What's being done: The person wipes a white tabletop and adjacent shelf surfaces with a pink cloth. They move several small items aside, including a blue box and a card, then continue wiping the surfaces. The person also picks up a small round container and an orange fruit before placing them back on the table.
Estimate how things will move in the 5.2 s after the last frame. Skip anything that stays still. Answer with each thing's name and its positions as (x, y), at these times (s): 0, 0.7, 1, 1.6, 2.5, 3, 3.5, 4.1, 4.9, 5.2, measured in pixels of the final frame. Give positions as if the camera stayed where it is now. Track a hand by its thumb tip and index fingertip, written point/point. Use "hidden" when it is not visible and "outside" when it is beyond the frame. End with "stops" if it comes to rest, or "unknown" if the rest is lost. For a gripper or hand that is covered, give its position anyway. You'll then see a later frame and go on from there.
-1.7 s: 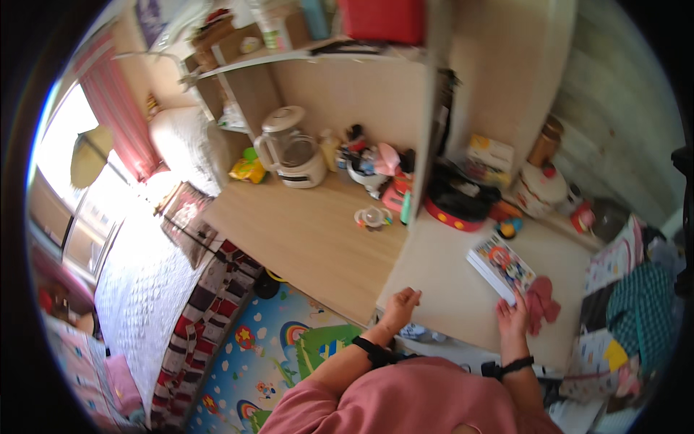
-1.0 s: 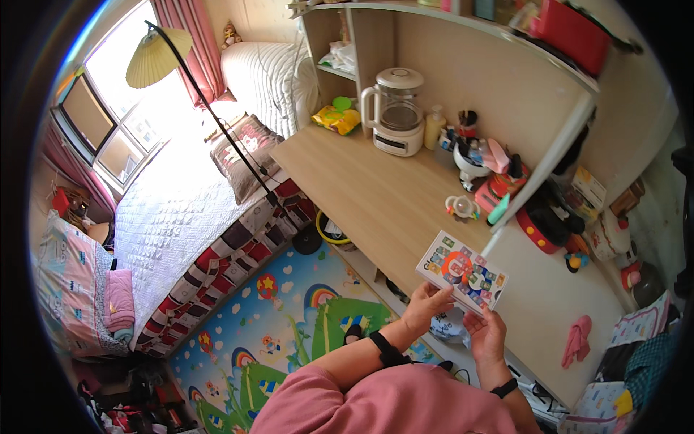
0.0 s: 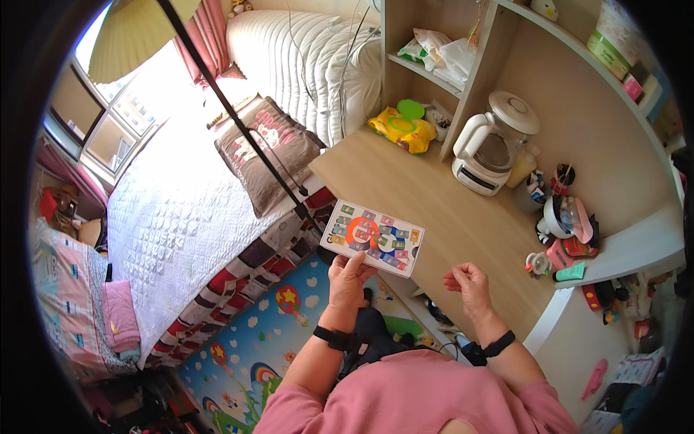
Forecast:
white box with colorful card print: (372, 238) (357, 146) (352, 143) (372, 139) (484, 206) (534, 212) (540, 194) stops
yellow wet wipes pack with green lid: (403, 128) (405, 115) (404, 115) (418, 107) stops
left hand: (359, 253)/(359, 250) (343, 149)/(344, 149) (340, 145)/(341, 144) (360, 141)/(360, 143) (472, 209)/(471, 209) (530, 213)/(523, 210) (537, 194)/(531, 194) (535, 192)/(529, 193) (534, 193)/(530, 193) (542, 198)/(541, 195)
right hand: (456, 268)/(454, 272) (413, 114)/(427, 125) (411, 111)/(418, 120) (427, 131)/(428, 137) (497, 293)/(492, 308) (520, 350)/(513, 360) (534, 338)/(528, 342) (535, 326)/(529, 330) (529, 327)/(523, 331) (534, 326)/(529, 335)

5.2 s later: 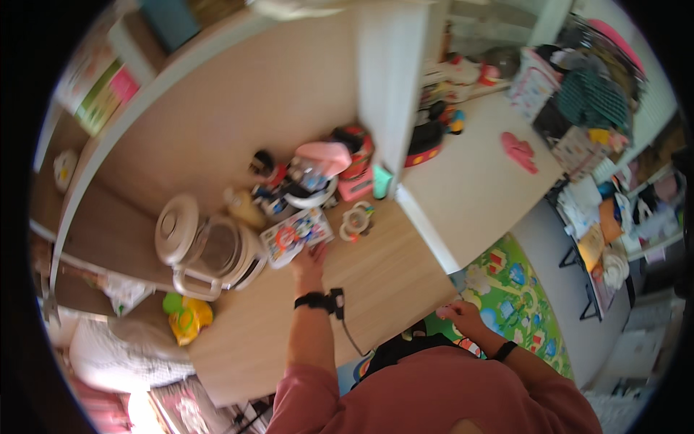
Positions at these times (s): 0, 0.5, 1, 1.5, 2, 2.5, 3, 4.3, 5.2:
white box with colorful card print: (296, 235) (301, 229) (304, 226) (323, 252) (535, 159) (534, 110) (503, 100) (499, 104) (499, 104)
pink cloth: (519, 152) (519, 152) (519, 152) (519, 152) (519, 152) (519, 152) (519, 152) (519, 152) (481, 183)
left hand: (304, 240)/(301, 235) (303, 239)/(307, 242) (294, 229)/(303, 235) (315, 263)/(321, 264) (534, 169)/(524, 169) (519, 181)/(519, 186) (505, 191)/(509, 193) (503, 193)/(508, 196) (504, 199)/(505, 204)
right hand: (444, 310)/(451, 315) (469, 300)/(474, 305) (498, 293)/(501, 300) (493, 275)/(495, 281) (558, 171)/(544, 166) (549, 111)/(545, 114) (515, 99)/(515, 103) (508, 106)/(507, 110) (512, 171)/(509, 167)

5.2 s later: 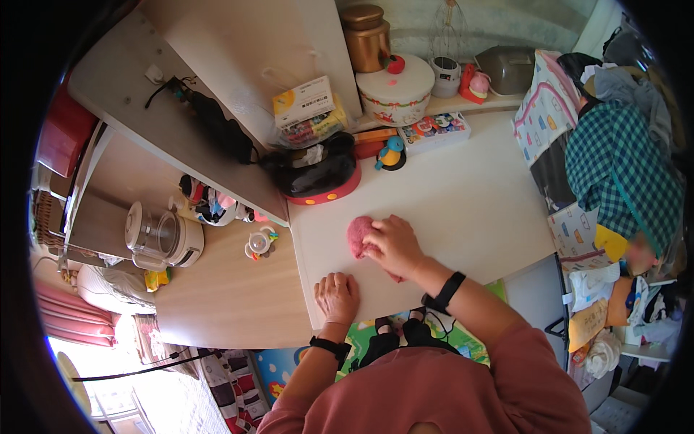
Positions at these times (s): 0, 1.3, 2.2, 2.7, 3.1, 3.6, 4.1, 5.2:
pink cloth: (364, 239) (378, 251) (378, 251) (378, 251) (378, 251) (430, 204) (408, 188) (350, 292)
left hand: (349, 276)/(344, 283) (347, 280)/(342, 287) (346, 282)/(341, 287) (346, 282)/(342, 287) (346, 279)/(341, 284) (348, 278)/(344, 285) (346, 280)/(341, 287) (306, 346)/(302, 352)
right hand: (370, 247)/(368, 240) (397, 165)/(394, 150) (388, 152)/(386, 143) (393, 148)/(394, 136) (398, 182)/(407, 184) (431, 220)/(425, 210) (410, 197)/(400, 193) (346, 309)/(341, 314)

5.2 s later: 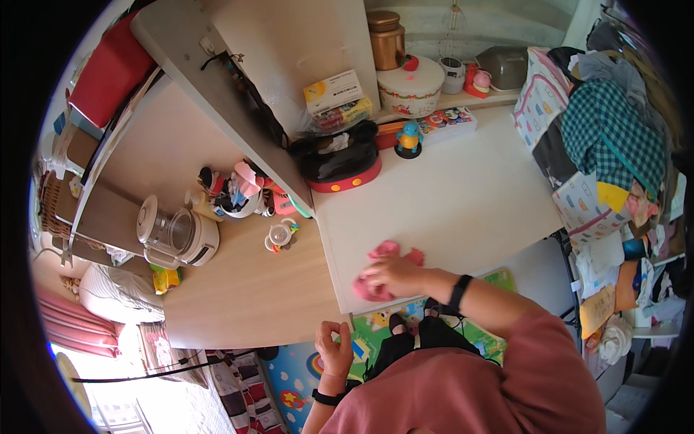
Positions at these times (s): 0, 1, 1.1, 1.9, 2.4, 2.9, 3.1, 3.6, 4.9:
pink cloth: (385, 269) (522, 178) (511, 172) (492, 114) (513, 218) (437, 190) (451, 217) (408, 262) (439, 265)
left hand: (344, 325)/(340, 332) (390, 264)/(393, 278) (393, 261)/(395, 276) (394, 251)/(396, 263) (393, 254)/(395, 266) (386, 262)/(388, 276) (382, 268)/(383, 280) (378, 289)/(376, 302) (348, 388)/(349, 401)
right hand: (384, 284)/(380, 288) (525, 169)/(523, 162) (513, 168)/(510, 162) (502, 120)/(496, 111) (525, 204)/(524, 204) (449, 191)/(442, 182) (463, 205)/(449, 206) (423, 248)/(405, 246) (441, 261)/(438, 267)

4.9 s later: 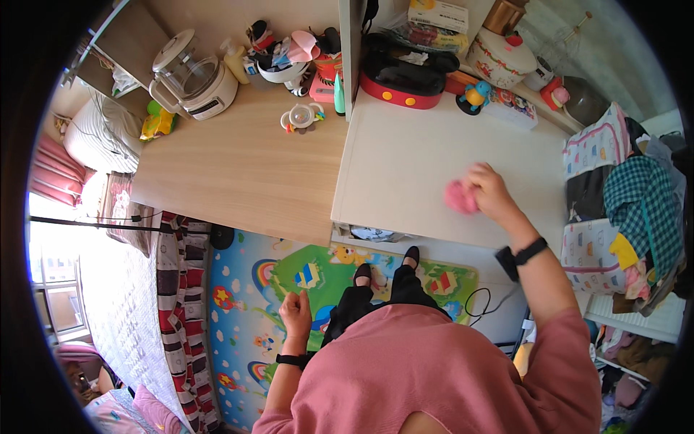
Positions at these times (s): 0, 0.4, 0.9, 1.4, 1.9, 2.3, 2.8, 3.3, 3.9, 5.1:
pink cloth: (462, 196) (369, 160) (444, 219) (438, 184) (518, 184) (527, 194) (551, 190) (567, 224) (509, 227) (556, 257)
left hand: (303, 291)/(298, 308) (307, 298)/(302, 314) (294, 295)/(288, 311) (353, 221)/(344, 237) (417, 197)/(408, 209) (465, 186)/(458, 194) (474, 182)/(469, 189) (472, 182)/(466, 188) (481, 191)/(472, 195) (508, 222)/(524, 202)
right hand: (472, 189)/(467, 192) (351, 179)/(351, 173) (440, 230)/(439, 228) (421, 222)/(417, 222) (502, 201)/(505, 201) (506, 217)/(511, 208) (541, 209)/(547, 195) (566, 219)/(575, 223) (531, 222)/(518, 226) (561, 255)/(565, 244)

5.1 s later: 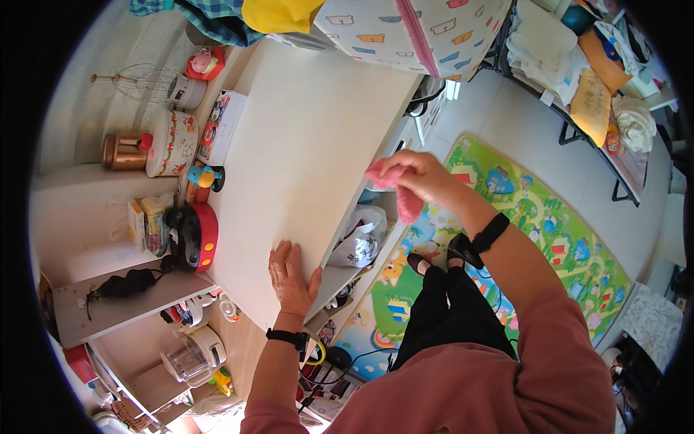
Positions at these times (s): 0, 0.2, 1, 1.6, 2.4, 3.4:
pink cloth: (398, 186) (419, 122) (390, 158) (399, 152) (425, 99) (398, 148)
left hand: (318, 267)/(297, 245) (319, 264)/(298, 242) (329, 251)/(306, 229) (333, 249)/(312, 225) (334, 249)/(311, 225) (339, 245)/(315, 221)
right hand: (402, 167)/(383, 161) (421, 116)/(415, 99) (388, 174)/(394, 138) (397, 170)/(401, 135) (427, 94)/(436, 74) (394, 166)/(401, 134)

